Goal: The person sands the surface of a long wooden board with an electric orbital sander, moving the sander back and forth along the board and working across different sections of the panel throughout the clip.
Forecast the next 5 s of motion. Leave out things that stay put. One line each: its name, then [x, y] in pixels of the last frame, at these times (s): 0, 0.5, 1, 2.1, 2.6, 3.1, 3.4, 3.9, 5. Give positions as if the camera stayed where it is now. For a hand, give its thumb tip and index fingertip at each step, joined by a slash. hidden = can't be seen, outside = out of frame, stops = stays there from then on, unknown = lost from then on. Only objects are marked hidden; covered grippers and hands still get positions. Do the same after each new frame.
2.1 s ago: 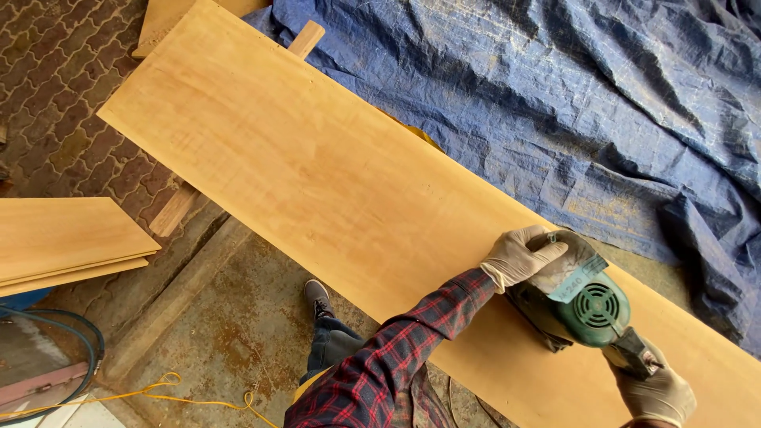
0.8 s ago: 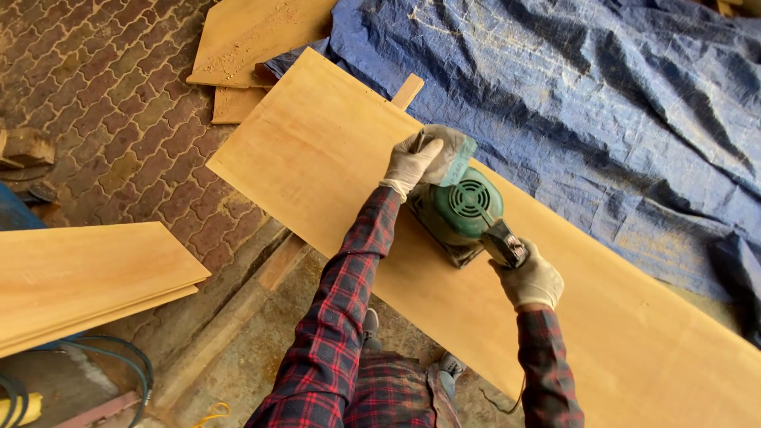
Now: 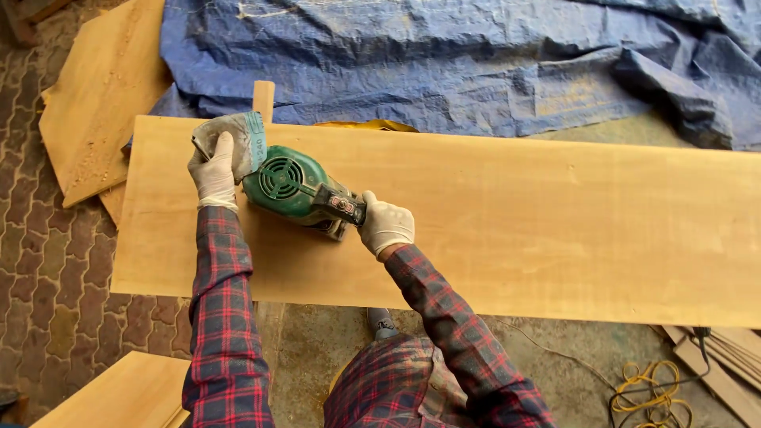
green electric orbital sander: [289, 187] [395, 185] [493, 210] [613, 253] [569, 247] [480, 231] [431, 221] [354, 225] [530, 250]
worn grey and blue sandpaper sheet: [238, 141] [351, 137] [462, 179] [584, 243] [540, 225] [450, 202] [398, 188] [312, 194] [487, 226]
left hand: [229, 134]/[227, 129] [340, 128]/[336, 122] [456, 166]/[455, 156] [577, 228]/[566, 229] [530, 211]/[524, 210] [436, 191]/[437, 181] [383, 179]/[384, 171] [297, 186]/[297, 178] [475, 217]/[472, 210]
right hand: [361, 216]/[368, 206] [458, 218]/[464, 199] [551, 239]/[558, 216] [650, 276]/[665, 251] [607, 271]/[621, 249] [525, 259]/[537, 235] [480, 250]/[492, 224] [419, 249]/[426, 220] [593, 263]/[598, 236]

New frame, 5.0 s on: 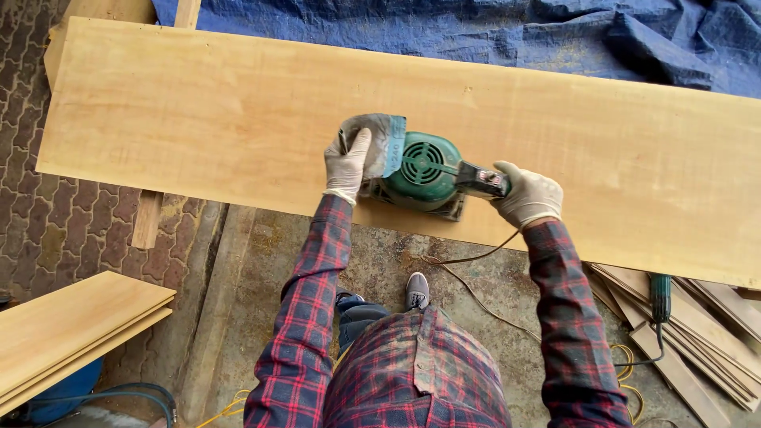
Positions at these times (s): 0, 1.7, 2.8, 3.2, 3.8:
green electric orbital sander: [422, 172] [563, 250] [405, 193] [350, 187] [260, 178]
worn grey and blue sandpaper sheet: [379, 144] [529, 226] [356, 161] [298, 151] [207, 146]
left hand: [365, 131]/[364, 125] [518, 213]/[513, 211] [340, 152]/[345, 161] [282, 144]/[287, 152] [191, 140]/[195, 149]

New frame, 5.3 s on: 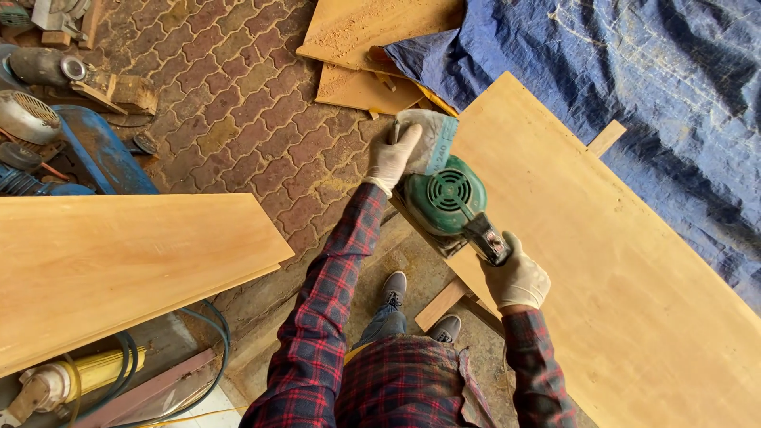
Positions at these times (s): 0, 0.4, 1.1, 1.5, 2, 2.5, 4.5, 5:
green electric orbital sander: [446, 200] [544, 253] [540, 258] [487, 191] [461, 150] [439, 158] [613, 311] [587, 240]
worn grey and blue sandpaper sheet: [430, 140] [543, 193] [539, 197] [481, 129] [455, 86] [430, 94] [612, 263] [583, 187]
left hand: [416, 128]/[416, 129] [531, 178]/[529, 179] [530, 181]/[518, 192] [470, 117]/[463, 127] [444, 72]/[441, 81] [421, 79]/[421, 79] [607, 244]/[593, 245] [575, 169]/[565, 176]
right hand: [481, 253]/[503, 235] [555, 314]/[590, 302] [546, 317]/[584, 306] [502, 252]/[535, 238] [479, 214]/[510, 198] [462, 221]/[489, 203] unknown

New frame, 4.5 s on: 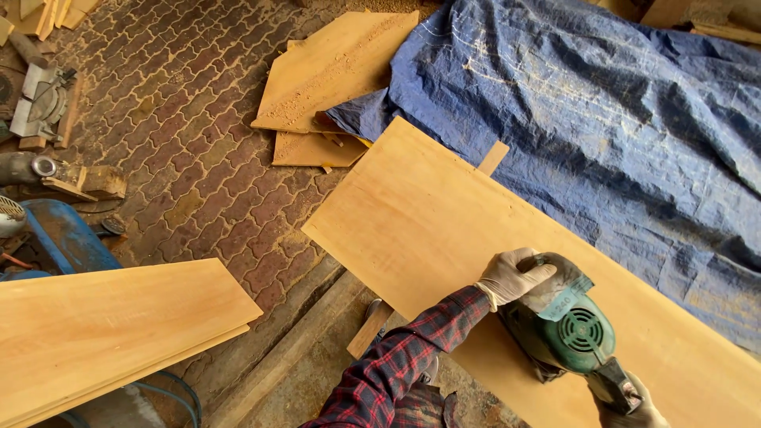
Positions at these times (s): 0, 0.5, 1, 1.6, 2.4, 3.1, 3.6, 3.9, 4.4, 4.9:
green electric orbital sander: [571, 334] [538, 266] [475, 197] [457, 153] [423, 157] [390, 187] [354, 221] [344, 226] [382, 179] [432, 128]
worn grey and blue sandpaper sheet: [560, 287] [519, 219] [454, 150] [442, 100] [404, 108] [363, 143] [320, 183] [308, 191] [356, 137] [430, 78]
left hand: [552, 270]/[542, 272] [508, 204]/[502, 211] [443, 140]/[441, 145] [433, 91]/[433, 97] [391, 99]/[391, 105] [350, 136]/[351, 142] [305, 176]/[308, 174] [296, 184]/[299, 182] [344, 127]/[347, 126] [422, 67]/[425, 64]

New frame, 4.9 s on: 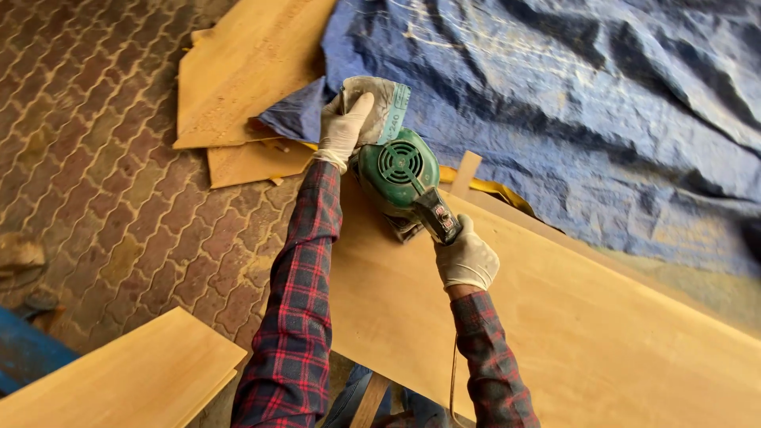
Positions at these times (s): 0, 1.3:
green electric orbital sander: [398, 174] [663, 287]
worn grey and blue sandpaper sheet: [380, 109] [707, 225]
left hand: [368, 97]/[369, 91] [710, 206]/[709, 198]
right hand: [436, 231]/[458, 217] [647, 354]/[674, 363]

